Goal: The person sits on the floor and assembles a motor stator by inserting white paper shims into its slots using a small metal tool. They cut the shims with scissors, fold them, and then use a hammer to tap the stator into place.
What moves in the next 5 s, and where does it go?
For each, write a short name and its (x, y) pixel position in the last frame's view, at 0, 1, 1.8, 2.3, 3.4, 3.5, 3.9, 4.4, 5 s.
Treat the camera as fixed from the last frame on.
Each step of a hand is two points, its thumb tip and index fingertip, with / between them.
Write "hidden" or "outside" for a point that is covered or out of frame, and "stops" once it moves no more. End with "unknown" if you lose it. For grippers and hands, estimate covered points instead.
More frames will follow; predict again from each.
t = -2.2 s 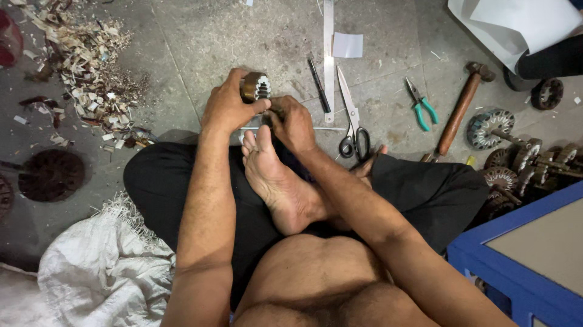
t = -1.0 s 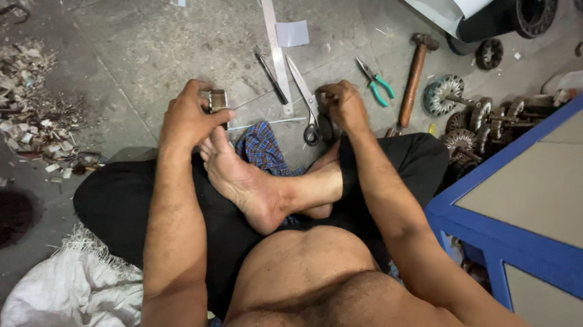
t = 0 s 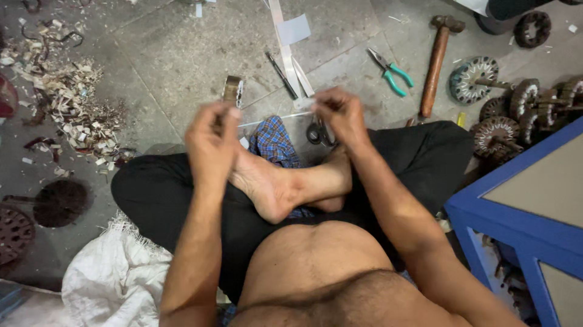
stator ring lined with white paper shims: (233, 92) (233, 92) (221, 92) (218, 88) stops
small white paper shim: (305, 104) (292, 156) (250, 99) (240, 92) hidden hidden hidden hidden hidden
left hand: (235, 114)/(232, 108) (285, 154)/(281, 154) (236, 100)/(208, 75) (224, 92)/(213, 75) (219, 88)/(208, 74) (219, 87)/(208, 73) (218, 88)/(207, 72) (210, 86)/(206, 72) (210, 85)/(206, 71)
right hand: (313, 107)/(315, 99) (300, 166)/(295, 145) (250, 102)/(254, 98) (244, 96)/(245, 95) (240, 98)/(239, 96) stops

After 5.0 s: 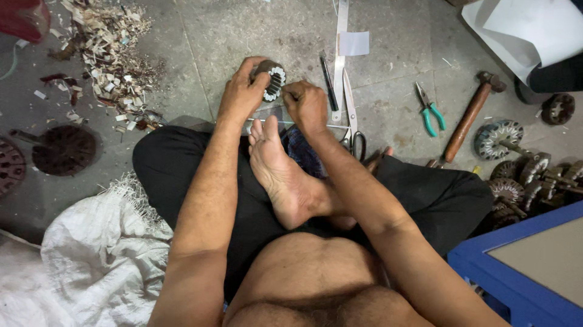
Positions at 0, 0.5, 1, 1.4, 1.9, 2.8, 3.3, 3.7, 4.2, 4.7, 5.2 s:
stator ring lined with white paper shims: (271, 80) (282, 80) (282, 81) (284, 89) (309, 98) (388, 263) (398, 285) (420, 275) outside (450, 268) (447, 241)
left hand: (264, 75)/(263, 58) (291, 91)/(268, 58) (294, 98)/(266, 53) (282, 76)/(272, 77) (272, 84)/(273, 77) (350, 264)/(362, 226) outside/(415, 309) outside outside/(399, 305) (428, 292)/(453, 269) (419, 252)/(443, 227)
right hand: (285, 94)/(284, 89) (290, 104)/(289, 99) (293, 103)/(293, 90) (295, 114)/(296, 83) (332, 114)/(316, 99) (409, 271)/(396, 246) (417, 266)/(416, 239) (452, 306)/(433, 255) outside/(427, 312) (440, 259)/(448, 224) (440, 237)/(450, 212)

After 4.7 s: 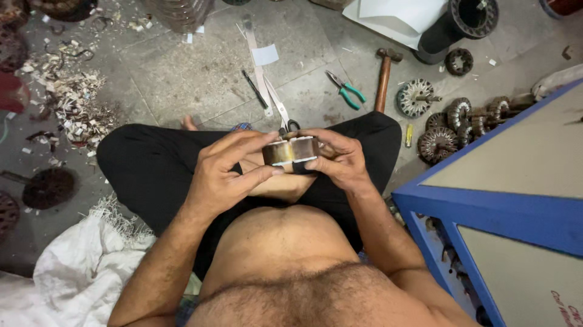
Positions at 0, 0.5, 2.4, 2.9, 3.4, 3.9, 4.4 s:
stator ring lined with white paper shims: (291, 151) (276, 127) hidden hidden hidden hidden hidden
dark bare stator ring: (459, 62) (459, 62) hidden hidden hidden (453, 95) (261, 92)
left hand: (275, 173)/(273, 136) (262, 143)/(262, 110) (277, 97)/(280, 99) (276, 93)/(276, 93) (272, 88)/(273, 86) (242, 91)/(243, 89) (233, 86)/(229, 72)
right hand: (310, 164)/(305, 132) (292, 137)/(288, 111) unknown

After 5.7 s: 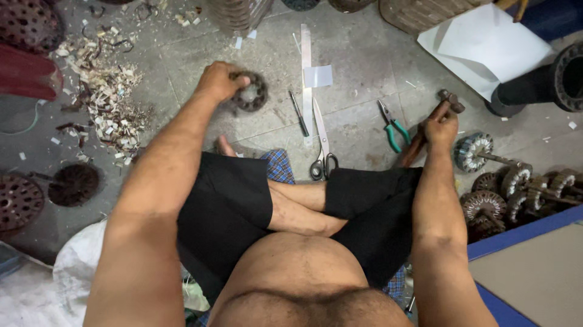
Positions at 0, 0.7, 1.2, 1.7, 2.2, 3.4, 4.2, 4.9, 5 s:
dark bare stator ring: (250, 92) (248, 80) (247, 80) (251, 81) (247, 80) (255, 77) stops
wooden-handled hammer: (428, 129) (309, 96) (282, 59) (285, 83) (274, 78) (287, 56) (288, 57) (283, 70) (284, 63)
left hand: (250, 80)/(244, 69) (251, 105)/(239, 43) (249, 104)/(236, 42) (247, 103)/(244, 42) (252, 105)/(235, 41) (258, 104)/(237, 40) (260, 103)/(234, 42) (254, 101)/(239, 37) (259, 103)/(234, 39)
right hand: (434, 106)/(445, 106) (308, 103)/(313, 77) (278, 76)/(280, 49) (283, 88)/(288, 61) (275, 89)/(282, 56) (290, 78)/(299, 46) (293, 82)/(300, 49) (285, 87)/(288, 58) (290, 83)/(297, 53)

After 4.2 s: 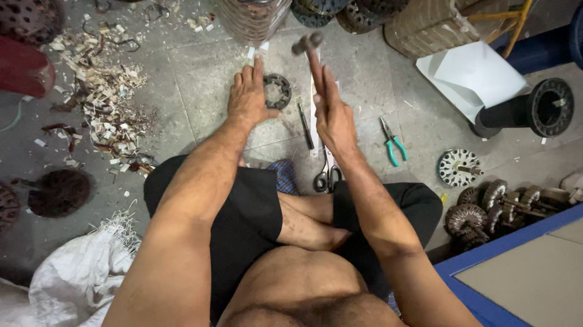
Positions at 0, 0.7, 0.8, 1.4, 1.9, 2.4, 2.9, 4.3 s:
dark bare stator ring: (275, 92) (276, 93) (276, 93) (275, 94) (276, 95) (277, 100) (276, 95) (293, 87)
wooden-handled hammer: (318, 78) (308, 89) (312, 83) (317, 78) (312, 79) (304, 96) (297, 97) (368, 125)
left hand: (274, 117)/(256, 56) (270, 115)/(261, 53) (275, 118)/(258, 54) (264, 107)/(263, 50) (277, 120)/(260, 52) (272, 121)/(261, 55) (276, 117)/(249, 54) (295, 99)/(289, 90)
right hand: (318, 101)/(329, 71) (306, 104)/(311, 77) (314, 102)/(323, 74) (315, 98)/(326, 69) (312, 102)/(322, 75) (306, 109)/(310, 78) (300, 113)/(301, 82) (366, 142)/(374, 120)

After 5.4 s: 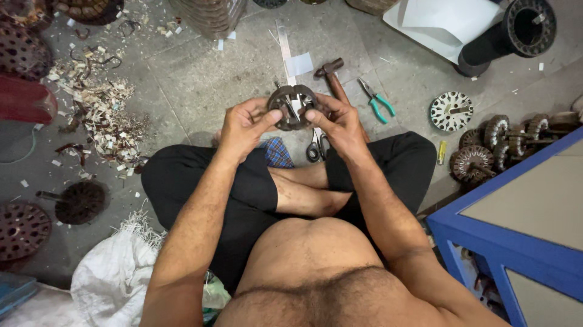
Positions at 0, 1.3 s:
dark bare stator ring: (292, 107) (247, 101)
left hand: (278, 114)/(280, 103) (255, 117)/(239, 107)
right hand: (309, 114)/(307, 96) (307, 140)/(310, 129)

